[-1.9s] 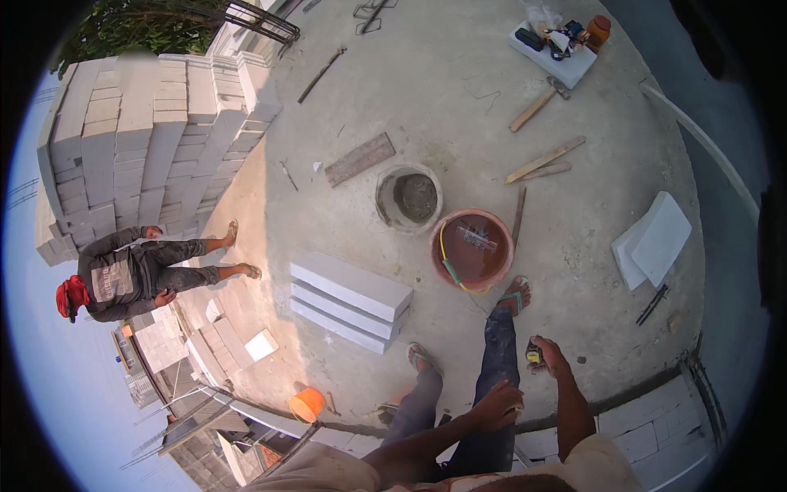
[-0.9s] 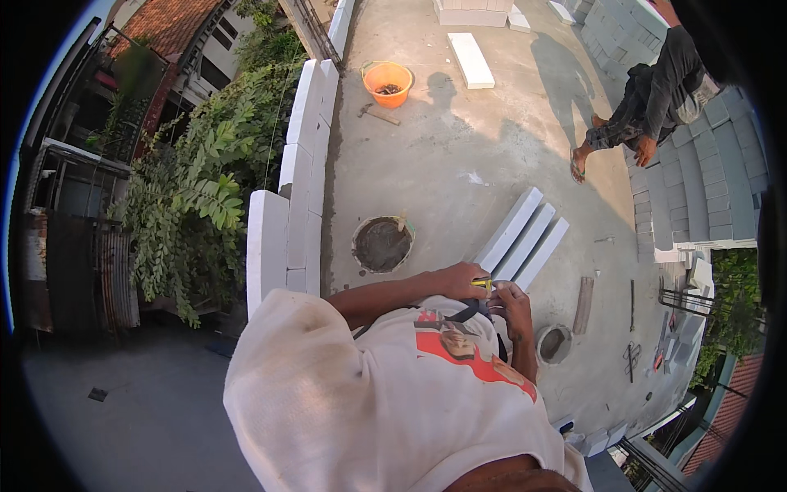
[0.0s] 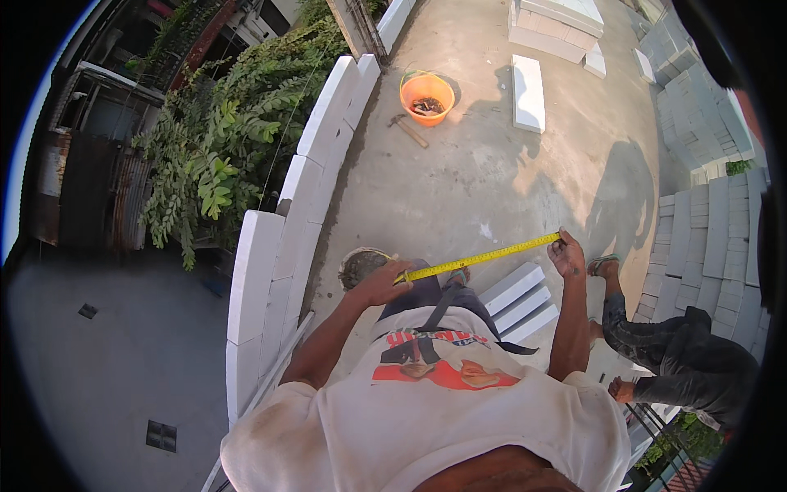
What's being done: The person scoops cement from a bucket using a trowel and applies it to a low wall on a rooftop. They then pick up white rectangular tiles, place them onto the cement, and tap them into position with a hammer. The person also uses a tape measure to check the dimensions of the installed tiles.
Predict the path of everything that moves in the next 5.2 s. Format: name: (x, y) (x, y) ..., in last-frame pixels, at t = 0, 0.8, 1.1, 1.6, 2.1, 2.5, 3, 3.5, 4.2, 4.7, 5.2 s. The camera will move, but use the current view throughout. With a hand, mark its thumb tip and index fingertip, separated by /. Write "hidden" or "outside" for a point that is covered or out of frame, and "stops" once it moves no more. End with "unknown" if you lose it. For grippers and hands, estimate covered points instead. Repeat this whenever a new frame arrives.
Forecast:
yellow and black tape measure: (401, 278) (343, 218) (338, 179) (341, 140) (340, 137) (340, 137) (341, 138) (343, 140) (350, 139) (401, 163) (441, 124)
left hand: (409, 288)/(412, 267) (347, 208)/(339, 203) (342, 169)/(334, 163) (346, 134)/(339, 130) (345, 130)/(338, 126) (345, 131)/(339, 126) (346, 133)/(339, 129) (346, 136)/(339, 131) (357, 135)/(347, 129) (408, 158)/(397, 158) (434, 108)/(431, 120)
right hand: (557, 228)/(554, 232) (446, 194)/(449, 178) (445, 176)/(444, 159) (453, 147)/(448, 136) (451, 140)/(447, 131) stops

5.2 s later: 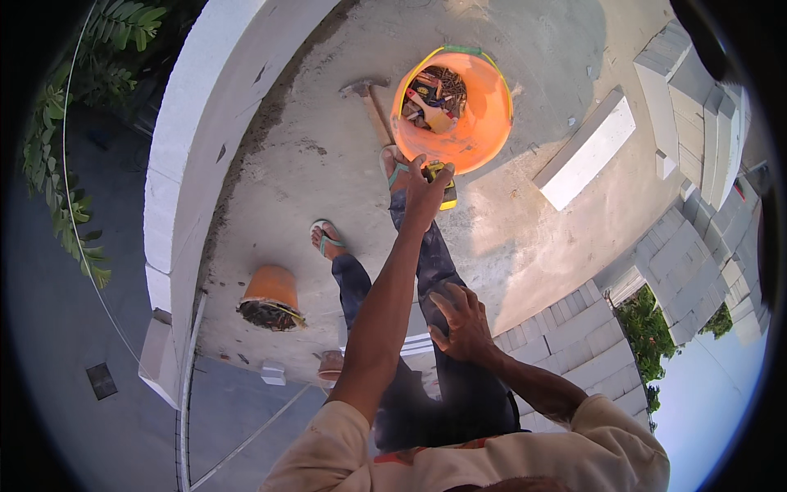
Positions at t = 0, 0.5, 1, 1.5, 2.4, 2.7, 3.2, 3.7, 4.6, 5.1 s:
yellow and black tape measure: (440, 186) (452, 134) (451, 104) (451, 104) hidden hidden hidden hidden hidden hidden
left hand: (450, 168)/(429, 159) (456, 152)/(435, 136) (328, 292)/(314, 272) (379, 359)/(371, 331) (695, 228)/(699, 208) (684, 211)/(684, 205) unknown
right hand: (435, 328)/(436, 295) (432, 327)/(437, 293) (411, 321)/(416, 288) (462, 365)/(460, 346) (406, 359)/(411, 348) (393, 325)/(387, 317) (431, 361)/(426, 351) (430, 343)/(424, 333) (416, 332)/(409, 321) (429, 356)/(427, 346)

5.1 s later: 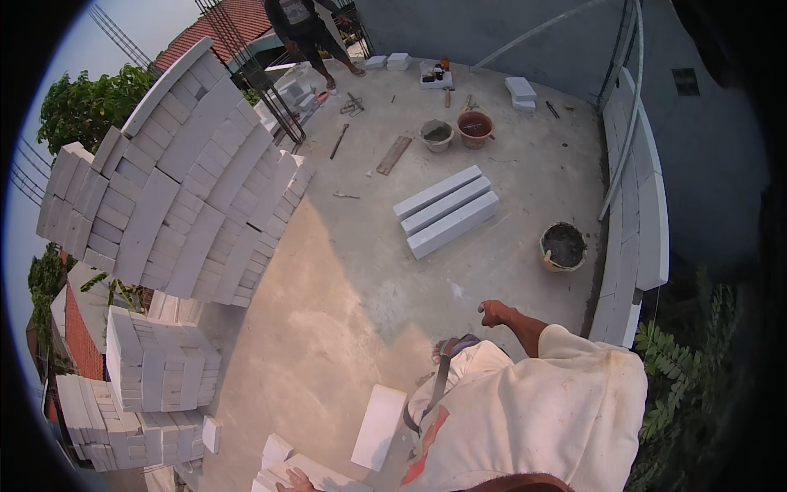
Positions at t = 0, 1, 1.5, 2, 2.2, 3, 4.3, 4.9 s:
left hand: (276, 470)/(281, 469) (376, 432)/(379, 430) (421, 402)/(421, 402) (427, 400)/(426, 400) (438, 413)/(434, 412) (437, 408)/(433, 407) (442, 255)/(438, 258) (479, 211)/(474, 213)
right hand: (488, 322)/(482, 314) (495, 330)/(489, 324) (501, 326)/(495, 316) (498, 332)/(498, 332) (500, 332)/(495, 327) (535, 324)/(527, 314) (543, 316)/(546, 307) (552, 306)/(554, 300)

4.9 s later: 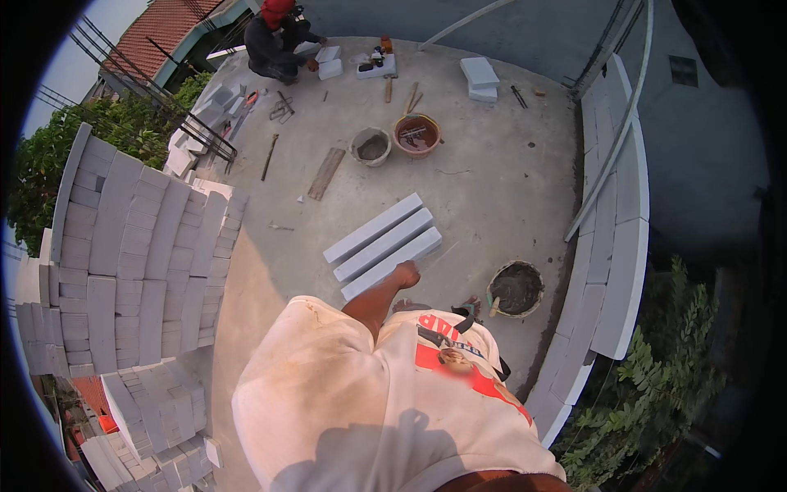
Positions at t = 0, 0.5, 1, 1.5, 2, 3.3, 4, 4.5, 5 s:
cement trowel with wooden handle: (497, 303) (497, 303) (497, 303) (497, 303) (497, 303) (537, 294) (528, 285) (521, 302) (513, 289)
left hand: (415, 276)/(411, 275) (455, 281)/(453, 276) (413, 278)/(409, 276) (434, 271)/(437, 266) (446, 303)/(435, 298) (446, 346)/(434, 333) stops
right hand: (488, 383)/(493, 372) (530, 367)/(539, 359) (464, 391)/(472, 383) (420, 387)/(425, 384) (452, 402)/(461, 396) (545, 297)/(545, 301) (533, 298)/(533, 297) (522, 314)/(522, 317) (510, 290)/(504, 295)

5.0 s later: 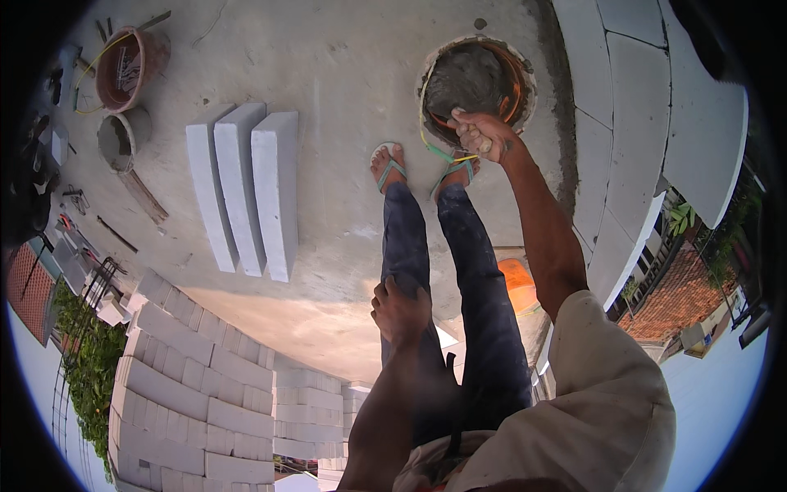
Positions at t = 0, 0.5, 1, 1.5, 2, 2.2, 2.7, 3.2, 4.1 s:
cement trowel with wooden handle: (462, 113) (489, 120) (519, 127) (502, 116) (498, 119) (462, 126) (456, 124) (458, 119) (619, 185)
right hand: (457, 109)/(453, 121) (499, 122)/(480, 128) (529, 131)/(538, 125) (519, 133)/(518, 122) (512, 136)/(514, 126) (486, 144)/(487, 135) (463, 146)/(469, 142) (474, 143)/(479, 134) (629, 241)/(640, 234)

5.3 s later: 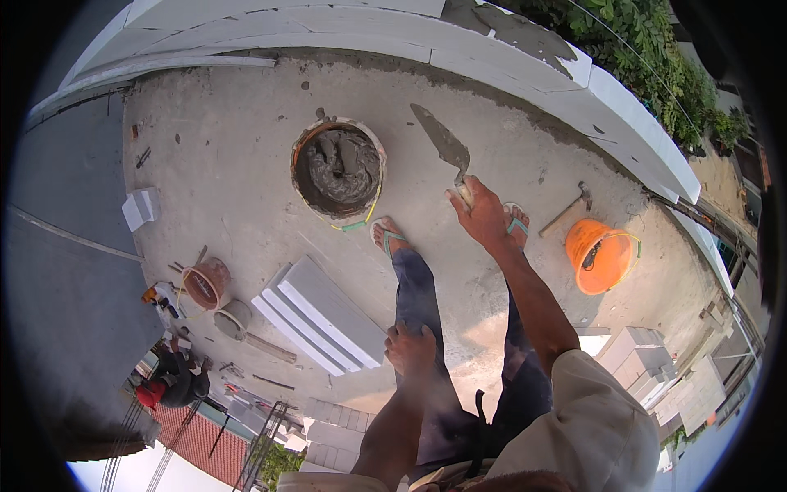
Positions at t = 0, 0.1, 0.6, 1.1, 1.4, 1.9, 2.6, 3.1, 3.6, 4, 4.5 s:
cement trowel with wooden handle: (448, 148) (418, 158) (351, 181) (357, 189) (357, 200) (565, 130) (647, 133) (618, 173) (631, 131) (646, 177) (589, 150)
right hand: (455, 193)/(465, 174) (431, 195)/(439, 181) (370, 188)/(370, 186) (374, 205)/(378, 195) (386, 215)/(387, 198) (577, 179)/(580, 166) (657, 183)/(669, 155) (604, 213)/(616, 196) (634, 184)/(649, 158) (628, 218)/(639, 203) (573, 193)/(589, 175)

